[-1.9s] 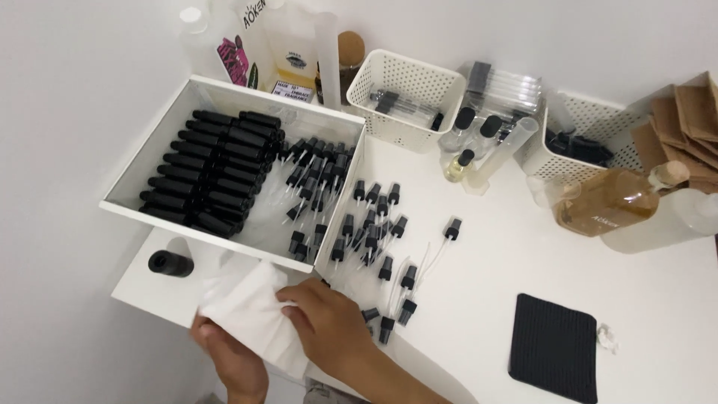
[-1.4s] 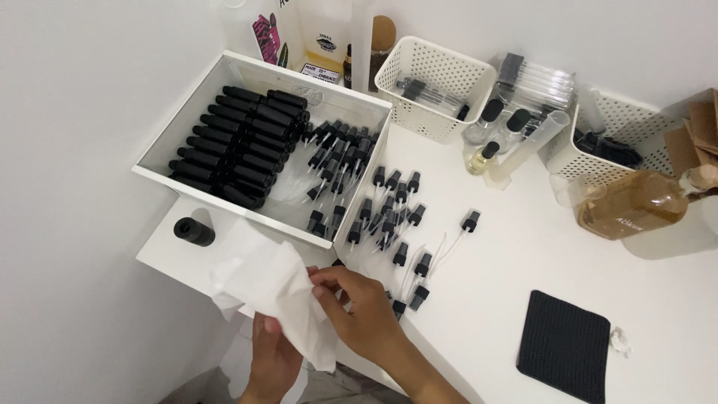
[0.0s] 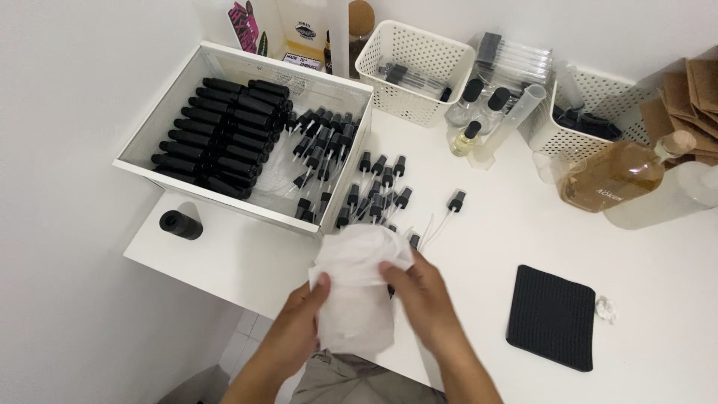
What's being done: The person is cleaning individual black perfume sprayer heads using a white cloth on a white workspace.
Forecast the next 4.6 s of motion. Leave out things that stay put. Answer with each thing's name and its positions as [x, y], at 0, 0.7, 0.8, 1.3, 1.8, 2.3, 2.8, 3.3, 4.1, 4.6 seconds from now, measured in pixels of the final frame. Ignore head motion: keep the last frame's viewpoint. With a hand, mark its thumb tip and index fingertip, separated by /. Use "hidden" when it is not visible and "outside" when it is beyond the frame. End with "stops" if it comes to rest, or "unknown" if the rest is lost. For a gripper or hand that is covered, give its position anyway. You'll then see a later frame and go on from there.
single white tissue: [365, 256] [412, 258] [435, 259] [483, 241] [479, 246] [489, 246] [503, 246] [531, 239] [554, 185] [531, 172]
stack of white tissues: [353, 314] [307, 281] [288, 280] [249, 270] stops
black cylinder: [181, 226] [181, 226] [181, 226] [181, 226] [181, 226] [157, 238] [240, 256] [244, 249] [255, 238] [255, 238]
left hand: [324, 274]/[351, 280] [278, 249]/[293, 255] [255, 252]/[262, 268] [248, 260]/[197, 254] [201, 252]/[142, 244] [185, 233]/[151, 230] [257, 259]/[232, 252] [264, 255]/[211, 255] [523, 182]/[517, 148] [496, 133]/[467, 95]
right hand: [384, 264]/[375, 251] [461, 239]/[465, 228] [487, 236]/[494, 224] [517, 232]/[523, 223] [517, 237]/[521, 229] [529, 240]/[532, 229] [542, 240]/[545, 231] [561, 226]/[564, 209] [611, 200]/[636, 161] [559, 209]/[588, 164]

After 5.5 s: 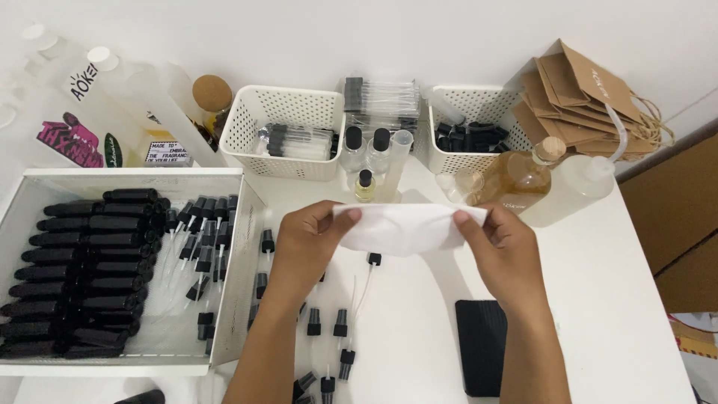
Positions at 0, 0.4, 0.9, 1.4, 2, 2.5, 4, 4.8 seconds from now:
single white tissue: [408, 228] [396, 242] [408, 240] [416, 265] [404, 213] [405, 230] [469, 228] [411, 237]
black sprayer head with tube: [375, 258] [375, 258] [375, 258] [375, 258] [375, 258] [375, 258] [375, 258] [382, 218]
small clear sprayer cap: [376, 249] [376, 249] [376, 249] [376, 249] [376, 249] [376, 249] [376, 249] [373, 207]
left hand: [354, 217]/[359, 219] [381, 222]/[370, 225] [381, 231]/[379, 214] [397, 271]/[395, 225] [377, 218]/[378, 208] [395, 244]/[394, 216] [376, 237]/[362, 246] [387, 226]/[383, 207]
right hand: [465, 220]/[465, 224] [421, 231]/[430, 239] [449, 229]/[450, 216] [458, 234]/[462, 211] [428, 232]/[407, 214] [435, 237]/[452, 201] [487, 213]/[496, 212] [453, 233]/[413, 226]

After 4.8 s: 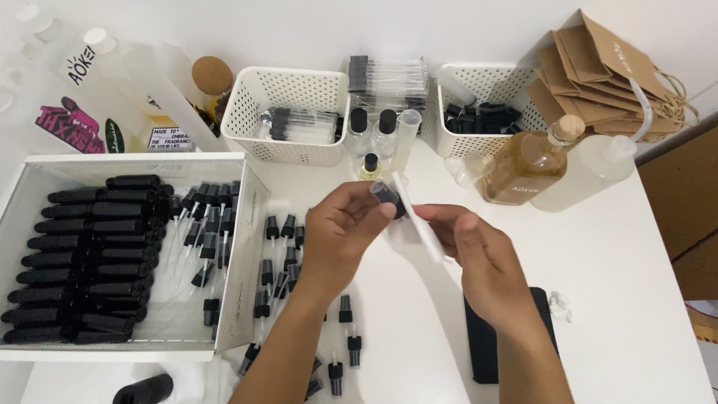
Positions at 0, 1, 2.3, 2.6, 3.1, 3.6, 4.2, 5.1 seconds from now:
single white tissue: [420, 222] [484, 195] [587, 267] [525, 253] [462, 239] [435, 241] [418, 233] [421, 257]
black sprayer head with tube: [389, 202] [366, 190] [432, 299] [378, 217] [369, 209] [419, 233] [400, 233] hidden
small clear sprayer cap: [380, 191] [365, 181] hidden hidden [413, 253] stops
left hand: [395, 210]/[390, 191] [368, 207]/[369, 184] [419, 310]/[422, 297] [367, 229]/[397, 225] [358, 217]/[388, 206] [414, 238]/[413, 239] [405, 239]/[405, 225] [413, 256]/[414, 256]
right hand: [465, 218]/[422, 210] [520, 195]/[509, 198] [642, 253]/[617, 259] [418, 246]/[444, 232] [453, 251]/[468, 245] [461, 272]/[439, 209] [449, 262]/[435, 227] [453, 261]/[438, 251]

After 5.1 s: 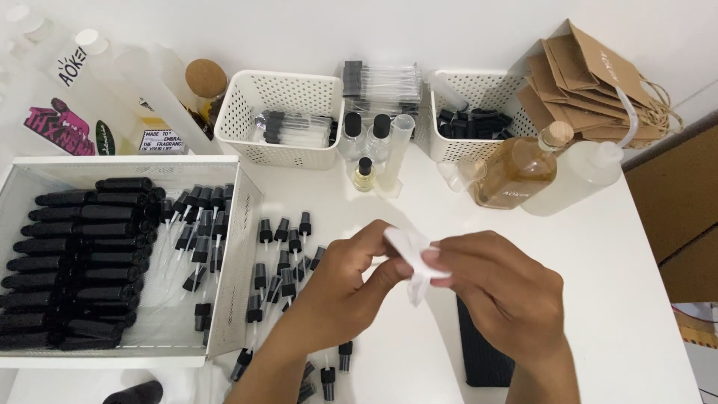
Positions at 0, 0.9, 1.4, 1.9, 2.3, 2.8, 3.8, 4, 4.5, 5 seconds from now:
single white tissue: [415, 260] [441, 235] [414, 266] [389, 295] [443, 243] [440, 261] [501, 229] [498, 221] [497, 215] [506, 222]
black sprayer head with tube: hidden [377, 210] [377, 218] [365, 212] [371, 217] [397, 246] [261, 238] [226, 236] [198, 228] hidden
black sprayer head with tube: [344, 355] [344, 355] [344, 355] [344, 355] [344, 355] [344, 355] [344, 355] [344, 355] [344, 355] [360, 326]
small clear sprayer cap: [407, 257] [407, 257] [407, 257] [403, 252] [400, 248] [393, 245] [258, 236] [222, 234] [198, 222] hidden
left hand: [407, 260]/[408, 260] [377, 223]/[382, 192] [386, 232]/[383, 206] [377, 224]/[370, 201] [381, 232]/[379, 208] [400, 249]/[409, 250] [311, 210]/[322, 207] [233, 245]/[229, 210] [207, 228]/[190, 220] [366, 360]/[346, 340]
right hand: [446, 265]/[432, 254] [465, 244]/[443, 228] [413, 266]/[413, 254] [396, 316]/[390, 284] [416, 251]/[410, 242] [418, 252]/[406, 222] [520, 205]/[490, 195] [525, 212]/[509, 188] [515, 218]/[506, 207] [530, 218]/[525, 213]

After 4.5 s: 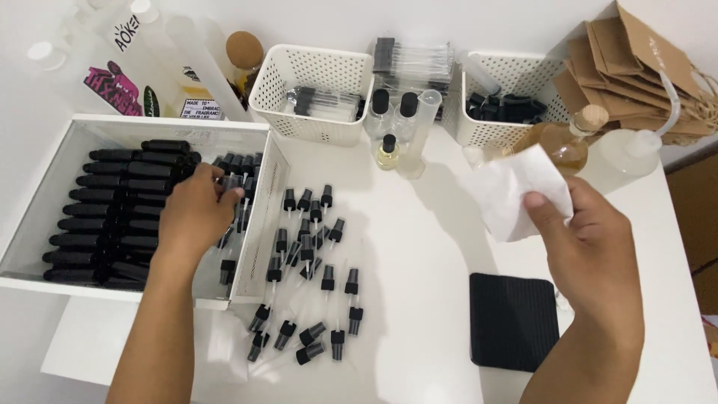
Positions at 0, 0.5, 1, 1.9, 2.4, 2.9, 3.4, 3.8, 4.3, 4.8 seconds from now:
single white tissue: [516, 193] [525, 199] [542, 175] [448, 246] [420, 240] [439, 239] [419, 223] [507, 202] [474, 201] [481, 205]
black sprayer head with tube: [355, 319] [371, 290] [391, 257] [414, 186] [413, 181] [334, 135] [396, 162] [347, 140] [447, 210] [456, 230]
left hand: [238, 189]/[224, 181] [376, 329]/[358, 308] [390, 264]/[394, 249] [421, 209]/[423, 159] [417, 194]/[416, 166] [326, 144]/[323, 122] [391, 176]/[397, 143] [346, 156]/[352, 121] [454, 218]/[456, 198] [463, 242]/[449, 228]
right hand: [534, 196]/[527, 186] [550, 195]/[546, 192] [572, 183]/[568, 167] [491, 224]/[490, 247] [437, 223]/[435, 238] [457, 222]/[455, 238] [445, 219]/[434, 215] [523, 202]/[516, 206] [463, 213]/[477, 228] [480, 210]/[494, 253]

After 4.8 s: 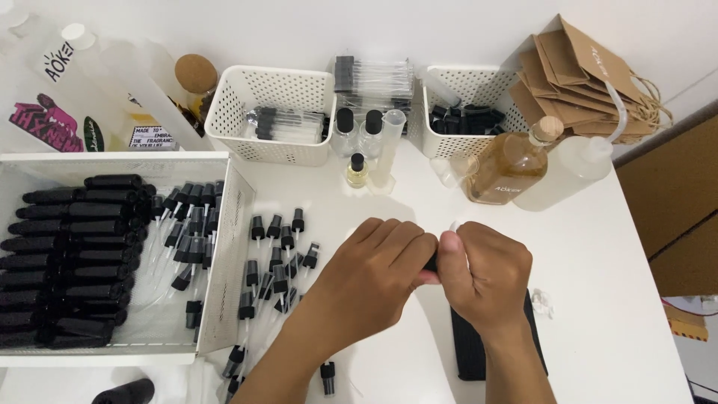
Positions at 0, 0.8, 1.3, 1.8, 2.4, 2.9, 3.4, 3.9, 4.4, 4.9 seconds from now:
single white tissue: [454, 228] [473, 284] [506, 228] [447, 224] [415, 213] [448, 225] [523, 205] [471, 230] hidden hidden
black sprayer head with tube: [432, 261] [456, 311] [428, 254] [422, 241] [404, 233] [442, 225] [410, 212] [425, 244] [443, 264] [463, 329]
left hand: [440, 268]/[424, 254] [452, 323]/[434, 320] [427, 273]/[415, 247] [425, 260]/[424, 231] [399, 247]/[405, 226] [418, 227]/[424, 223] [406, 226]/[412, 217] [428, 254]/[424, 235] [450, 268]/[432, 251] [465, 348]/[438, 336]
right hand: [454, 234]/[471, 276] [485, 297]/[502, 314] [567, 244]/[509, 215] [453, 246]/[449, 222] [445, 249]/[421, 214] [448, 234]/[453, 217] [543, 210]/[548, 197] [470, 242]/[469, 215] [460, 227]/[460, 272] [492, 311]/[494, 327]

